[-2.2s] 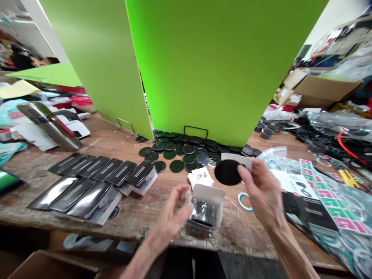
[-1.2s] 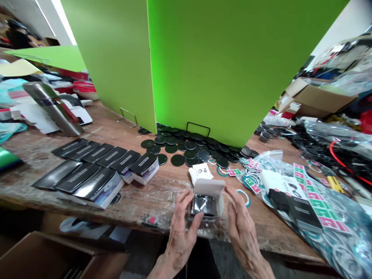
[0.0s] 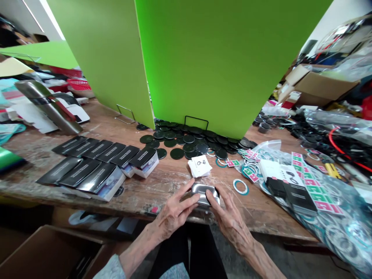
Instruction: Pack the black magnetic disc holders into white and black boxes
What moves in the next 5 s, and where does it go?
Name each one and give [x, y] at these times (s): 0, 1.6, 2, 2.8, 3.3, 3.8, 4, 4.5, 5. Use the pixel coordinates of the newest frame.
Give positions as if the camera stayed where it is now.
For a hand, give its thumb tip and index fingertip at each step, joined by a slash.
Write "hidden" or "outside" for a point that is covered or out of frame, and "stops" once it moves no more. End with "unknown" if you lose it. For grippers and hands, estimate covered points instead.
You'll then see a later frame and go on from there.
white and black product box: [204, 196] hidden [121, 180] stops
white and black folding box: [281, 180] [286, 175] [266, 192] [225, 216] [217, 199] [205, 205] [202, 202] [212, 206] [212, 206]
right hand: [218, 207]/[207, 192] [289, 181]/[299, 182] [284, 205]/[281, 204] [240, 219]/[231, 220] [234, 194]/[225, 193] [215, 208]/[208, 208] [211, 210]/[205, 211] [221, 201]/[219, 178] [214, 203]/[211, 197]

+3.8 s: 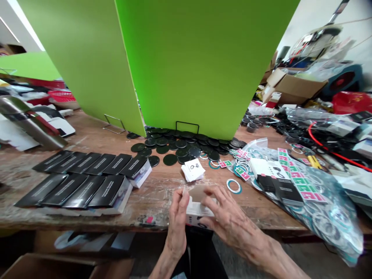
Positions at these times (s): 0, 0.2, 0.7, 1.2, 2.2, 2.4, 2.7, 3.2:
white and black folding box: [198, 208] [196, 206] [205, 208] [205, 208] [183, 200] [181, 195] [174, 194] [165, 193]
right hand: [210, 210]/[203, 210] [206, 213]/[201, 214] [215, 203]/[213, 180] [209, 205]/[206, 200] [213, 180]/[204, 188] [210, 170]/[205, 172] [192, 171]/[195, 159] [205, 165]/[203, 157]

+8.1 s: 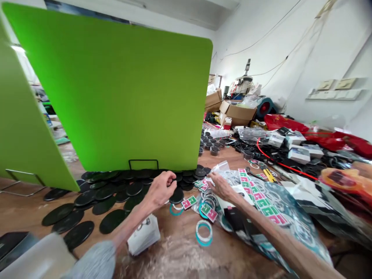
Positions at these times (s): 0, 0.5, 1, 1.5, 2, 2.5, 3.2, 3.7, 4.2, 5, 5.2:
black disc holder in clear tray: hidden hidden [200, 148] [210, 153] [216, 159] [214, 160] [175, 178] [129, 199] hidden hidden hidden
black disc holder in clear tray: hidden [212, 148] [218, 152] [221, 151] [225, 157] [225, 157] [239, 153] [153, 188] hidden hidden hidden
black disc holder in clear tray: hidden hidden hidden [221, 145] [235, 155] [234, 159] [253, 157] [173, 181] hidden hidden hidden
black disc holder in clear tray: hidden hidden hidden [190, 150] [190, 150] [190, 150] [190, 150] [190, 150] [190, 150] [204, 157] [203, 158]
black disc holder in clear tray: hidden hidden hidden hidden hidden hidden hidden hidden hidden [209, 143] [219, 147]
left hand: [176, 182]/[177, 181] [210, 167]/[212, 165] [206, 151]/[201, 147] [214, 156]/[207, 150] [221, 161]/[213, 157] [224, 164]/[223, 154] [236, 158]/[231, 149] [147, 192]/[153, 178] unknown
right hand: [210, 181]/[207, 179] [210, 155]/[211, 150] [218, 150]/[217, 149] [219, 149]/[221, 144] [232, 159]/[234, 152] [237, 167]/[230, 156] [247, 162]/[239, 152] [162, 195]/[159, 186] [230, 153]/[231, 149] [210, 148]/[208, 142] [217, 151]/[216, 146]

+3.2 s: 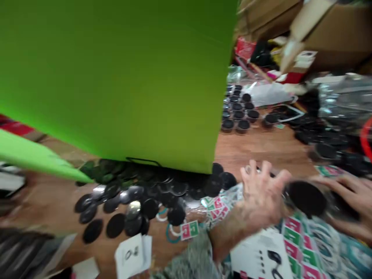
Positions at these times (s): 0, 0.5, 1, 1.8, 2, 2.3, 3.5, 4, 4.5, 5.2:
black disc holder in clear tray: [178, 183] [131, 201] hidden hidden hidden hidden hidden [86, 223] stops
black disc holder in clear tray: [306, 198] [144, 212] hidden hidden hidden hidden hidden [136, 214] stops
black disc holder in clear tray: [343, 206] [170, 201] hidden hidden hidden hidden hidden [159, 224] stops
black disc holder in clear tray: [204, 139] [204, 139] [204, 139] [226, 149] [224, 151] [228, 153] [233, 153] [185, 198] outside [109, 231]
black disc holder in clear tray: hidden hidden hidden [250, 148] [250, 148] [250, 148] [246, 140] [216, 191] outside [130, 268]
black disc holder in clear tray: hidden hidden hidden [239, 124] [256, 132] [280, 153] [268, 155] hidden hidden [186, 257]
left hand: [291, 207]/[284, 178] [133, 223]/[144, 197] unknown
right hand: [311, 199]/[302, 173] [157, 216]/[157, 197] [277, 160]/[282, 148] [239, 132]/[240, 120] [252, 137]/[252, 127] [276, 155]/[270, 146] [243, 144]/[248, 137] unknown

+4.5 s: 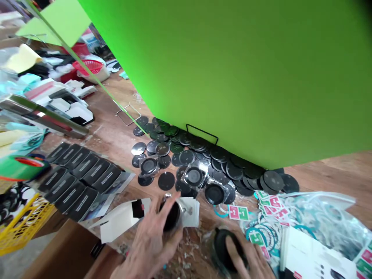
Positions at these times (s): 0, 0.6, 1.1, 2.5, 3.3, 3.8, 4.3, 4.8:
black disc holder in clear tray: [170, 215] [168, 179] stops
black disc holder in clear tray: [227, 248] [199, 218] [207, 222] [197, 239] stops
black disc holder in clear tray: hidden [233, 229] [226, 227] [228, 243] [228, 250] [229, 246] stops
bunch of pink and green stickers: hidden hidden hidden hidden hidden [258, 230] [286, 269] [233, 266]
left hand: [177, 224]/[179, 194] [181, 190]/[171, 173] [173, 236]/[171, 221] [192, 225]/[185, 204] [180, 231]/[182, 216] [182, 230]/[182, 213] [175, 276]/[177, 259] outside/[198, 275]
right hand: [227, 260]/[218, 236] [206, 234]/[200, 212] [217, 231]/[207, 215] [212, 240]/[214, 228] [213, 247]/[213, 230] [252, 235]/[264, 232] [275, 271]/[279, 253] [234, 268]/[229, 254]

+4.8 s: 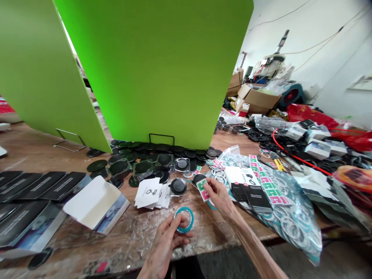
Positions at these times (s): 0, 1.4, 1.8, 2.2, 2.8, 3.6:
bunch of pink and green stickers: [204, 190] [188, 170] [164, 184] [159, 192] [152, 195] [143, 197]
left hand: [185, 215]/[186, 220] [189, 169]/[189, 168] [166, 180]/[164, 186] [159, 185]/[155, 195] [151, 184]/[150, 198] [140, 187]/[145, 190]
right hand: [203, 186]/[200, 188] [197, 157]/[198, 160] [189, 158]/[191, 162] [160, 173]/[162, 173] [164, 156]/[162, 155] [138, 180]/[143, 184]

